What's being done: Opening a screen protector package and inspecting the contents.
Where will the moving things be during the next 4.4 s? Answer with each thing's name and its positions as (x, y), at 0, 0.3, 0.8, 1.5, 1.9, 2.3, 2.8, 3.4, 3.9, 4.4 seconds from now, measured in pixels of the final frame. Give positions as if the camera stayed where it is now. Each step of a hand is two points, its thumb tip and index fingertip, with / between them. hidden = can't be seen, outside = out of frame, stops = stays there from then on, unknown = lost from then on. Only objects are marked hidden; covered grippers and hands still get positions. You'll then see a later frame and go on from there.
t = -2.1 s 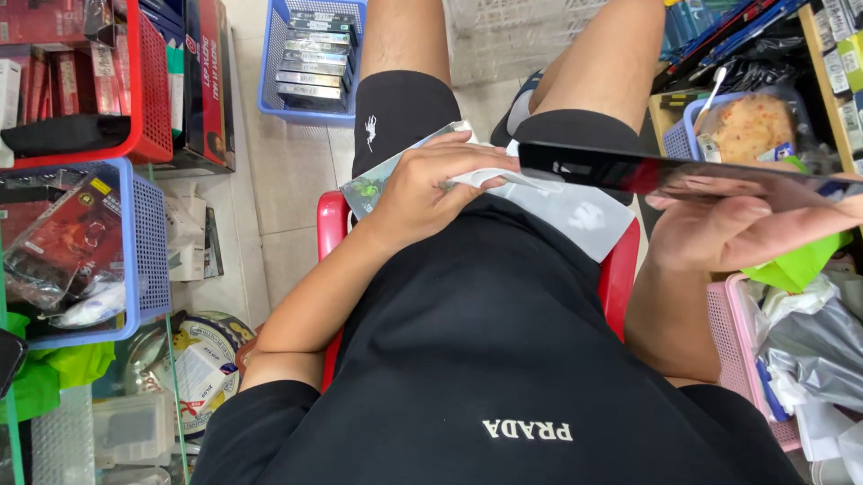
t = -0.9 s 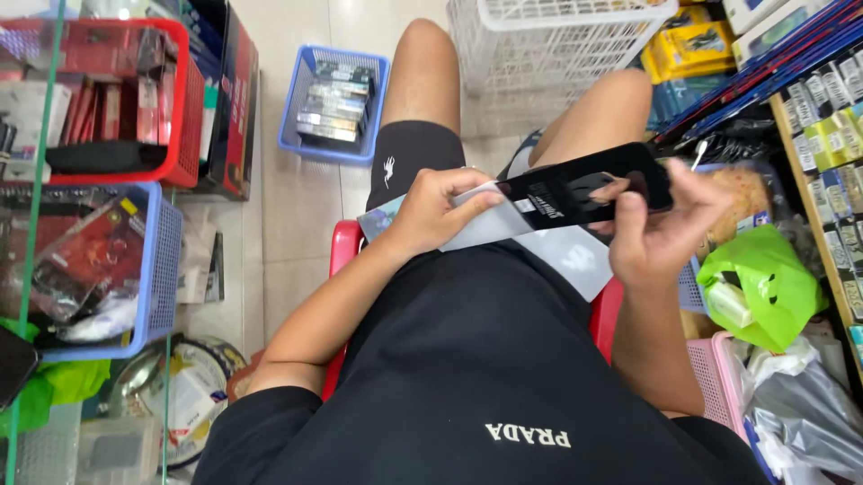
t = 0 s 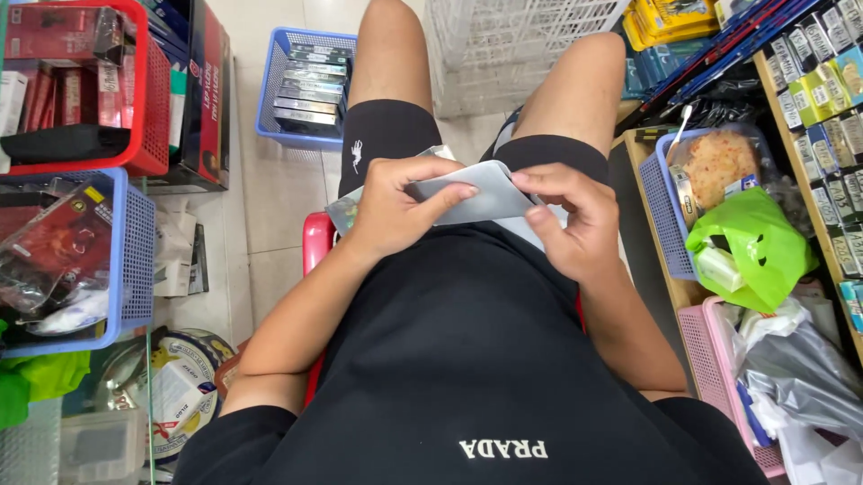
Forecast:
white translucent sleeve: (479, 194) (496, 199) (569, 160) (545, 198) (493, 193) hidden hidden hidden hidden hidden
white translucent sleeve: (529, 233) (529, 233) (529, 233) (529, 233) (529, 233) (529, 233) (540, 220) (566, 200) (503, 182) (462, 222)
shiny green screen protector box: (353, 209) (353, 209) (430, 185) (431, 193) (444, 198) (455, 182) (448, 184) (431, 211) (399, 203) (399, 203)
left hand: (470, 190)/(472, 180) (468, 189)/(472, 175) (452, 223)/(446, 151) (459, 219)/(447, 150) (476, 230)/(459, 147) (477, 228)/(457, 143) (463, 222)/(467, 162) (445, 239)/(456, 171) (503, 256)/(479, 149) (453, 268)/(477, 175)
right hand: (531, 197)/(531, 173) (523, 203)/(536, 155) (617, 169)/(641, 152) (583, 205)/(609, 187) (493, 235)/(515, 155) (489, 225)/(477, 184) (522, 215)/(527, 175) (575, 164)/(585, 143) (557, 154)/(567, 150) (528, 208)/(534, 189)

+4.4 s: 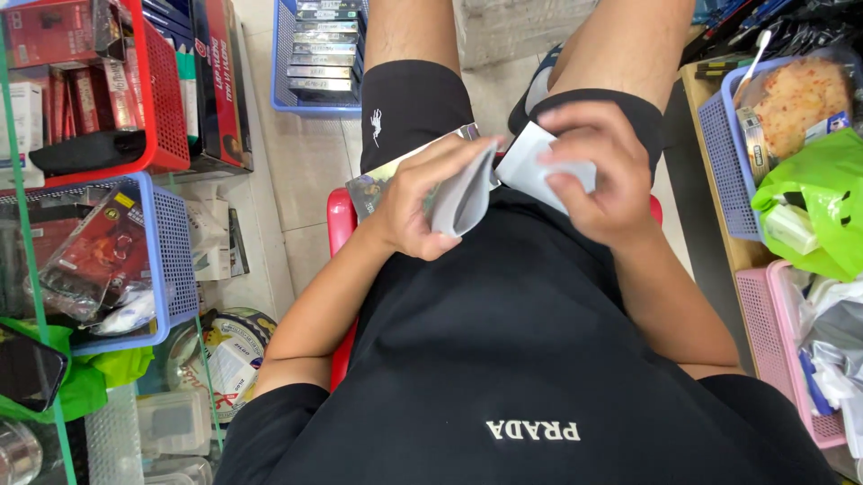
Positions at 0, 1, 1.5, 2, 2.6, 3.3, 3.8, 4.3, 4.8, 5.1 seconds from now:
black glass screen protector: hidden (620, 150) (504, 198) (458, 126) (503, 184) (582, 167) (652, 151) (548, 123) hidden hidden
white translucent sleeve: (462, 193) (444, 200) (474, 184) (410, 129) (463, 168) (474, 185) (481, 177) (479, 177) (471, 167) (558, 111)
shiny green screen protector box: (391, 179) (391, 179) (391, 179) (391, 179) (391, 179) (391, 179) (391, 179) (391, 179) (391, 179) (438, 144)
left hand: (460, 239)/(483, 134) (465, 234)/(496, 179) (458, 199)/(521, 179) (408, 124)/(479, 119) (463, 175)/(516, 191) (456, 177)/(467, 169) (459, 172)/(459, 163) (466, 160)/(470, 151) (459, 146)/(466, 136) (476, 165)/(466, 118)
right hand: (541, 168)/(547, 145) (720, 121)/(727, 117) (556, 149)/(569, 120) (447, 273)/(421, 225) (538, 224)/(500, 125) (732, 146)/(771, 111) (722, 152)/(780, 131) (573, 121)/(630, 93) (501, 186)/(508, 141) (582, 131)/(610, 112)

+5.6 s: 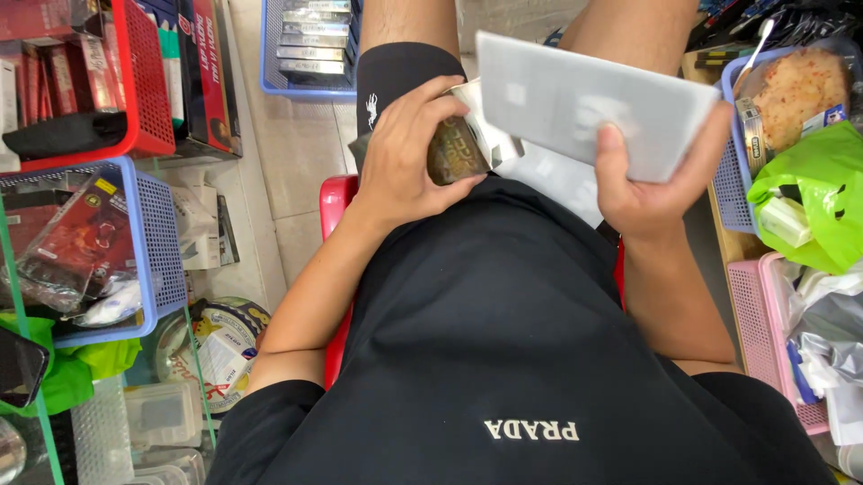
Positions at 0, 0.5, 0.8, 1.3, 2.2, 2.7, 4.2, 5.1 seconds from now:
white translucent sleeve: (593, 108) (600, 172) (586, 170) hidden hidden hidden hidden hidden
black glass screen protector: hidden hidden hidden hidden hidden hidden (456, 118) (618, 169)
white translucent sleeve: (556, 178) (556, 178) (556, 178) (556, 178) (556, 99) (462, 208) (430, 239) (480, 215)
shiny green screen protector box: (452, 141) (443, 166) (439, 165) (474, 149) (397, 178) stops
left hand: (474, 176)/(460, 103) (469, 179)/(449, 102) (468, 180)/(453, 104) (492, 198)/(477, 89) (505, 197)/(488, 83) (479, 245)/(505, 143) (404, 116)/(475, 117) (464, 222)/(540, 162)
right hand: (607, 141)/(696, 102) (627, 199)/(711, 172) (613, 189)/(682, 146) (523, 206)/(567, 113) (593, 74)/(590, 40) (509, 200)/(528, 135) (470, 278)/(423, 214) (710, 109)/(697, 106)

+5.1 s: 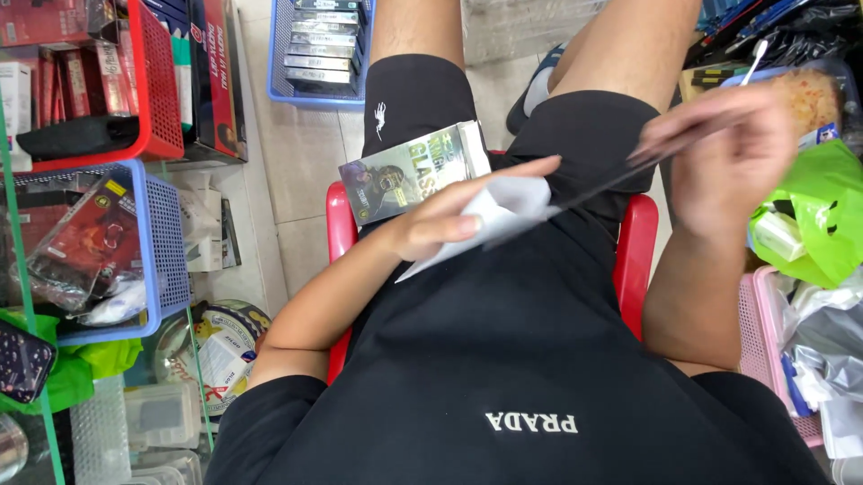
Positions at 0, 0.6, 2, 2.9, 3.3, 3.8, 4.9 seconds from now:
black glass screen protector: (620, 178) (615, 137) (579, 140) hidden hidden hidden hidden
white translucent sleeve: (485, 220) (464, 218) (495, 200) (510, 184) (600, 126) (582, 186) hidden
shiny green screen protector box: (411, 171) (411, 171) (411, 171) (411, 171) (461, 178) (454, 174) (476, 151)
left hand: (470, 225)/(544, 169) (437, 227)/(538, 172) (498, 203)/(503, 177) (495, 183)/(499, 149) (468, 213)/(477, 136) (489, 191)/(458, 113) (496, 195)/(469, 94)
right hand: (709, 121)/(698, 118) (732, 113)/(727, 109) (650, 121)/(664, 100) (525, 194)/(547, 159) (628, 145)/(668, 107) (602, 218)/(684, 175) (483, 199)/(490, 145)

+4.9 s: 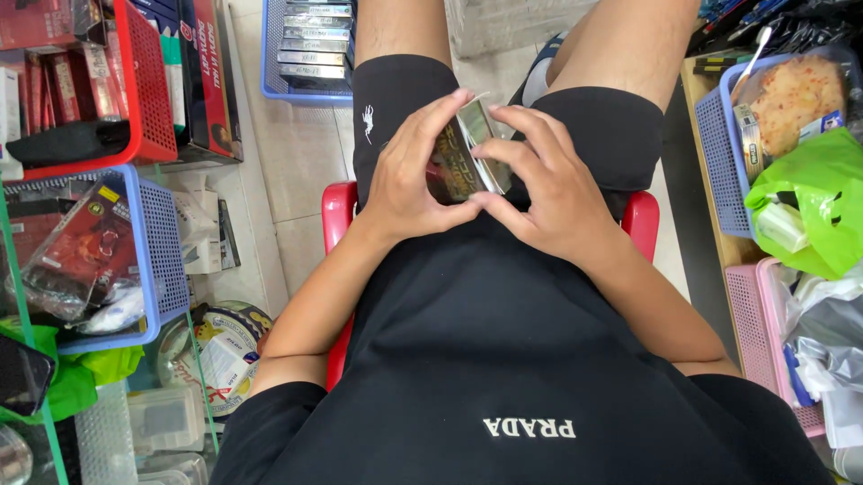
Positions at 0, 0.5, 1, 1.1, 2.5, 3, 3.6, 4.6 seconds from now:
shiny green screen protector box: (465, 155) (475, 153) (465, 161) (465, 164) (446, 169) (453, 177) (414, 8) (312, 82)
left hand: (489, 196)/(459, 95) (491, 192)/(466, 103) (484, 198)/(470, 134) (488, 200)/(472, 143) (486, 191)/(470, 124) (453, 223)/(465, 129) (405, 81)/(386, 56) (302, 85)/(306, 81)
right hand: (475, 200)/(481, 147) (520, 156)/(523, 132) (507, 177)/(499, 131) (502, 186)/(502, 124) (467, 225)/(463, 133) (492, 192)/(490, 120) (483, 20)/outside (323, 22)/(327, 1)

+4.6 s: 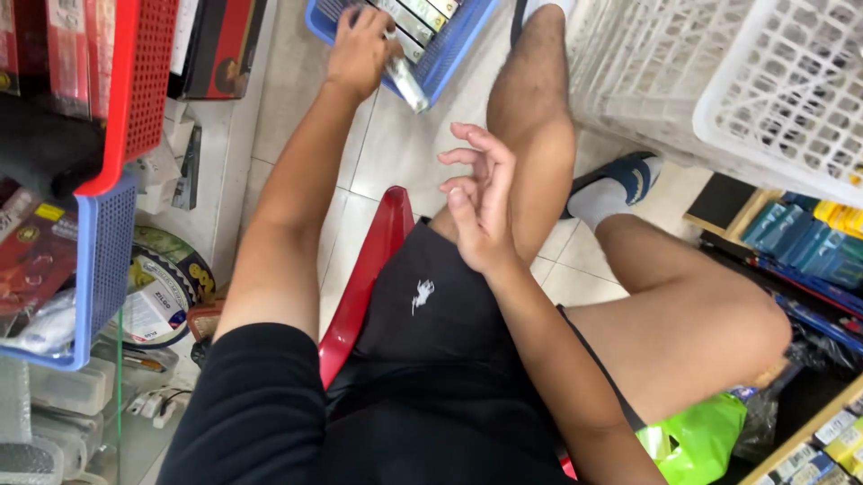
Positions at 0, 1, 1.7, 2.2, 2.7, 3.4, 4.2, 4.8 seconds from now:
shiny green screen protector box: (401, 74) (433, 38) (414, 125) (414, 125) (414, 125) (414, 125) hidden hidden
shiny dark screen protector box: hidden hidden outside outside (799, 435) outside outside outside
left hand: (386, 55)/(396, 52) (442, 45)/(451, 31) outside outside (735, 439)/outside outside outside outside
right hand: (451, 189)/(475, 133) (513, 195)/(514, 146) outside outside (809, 446)/outside outside outside/(611, 480) outside

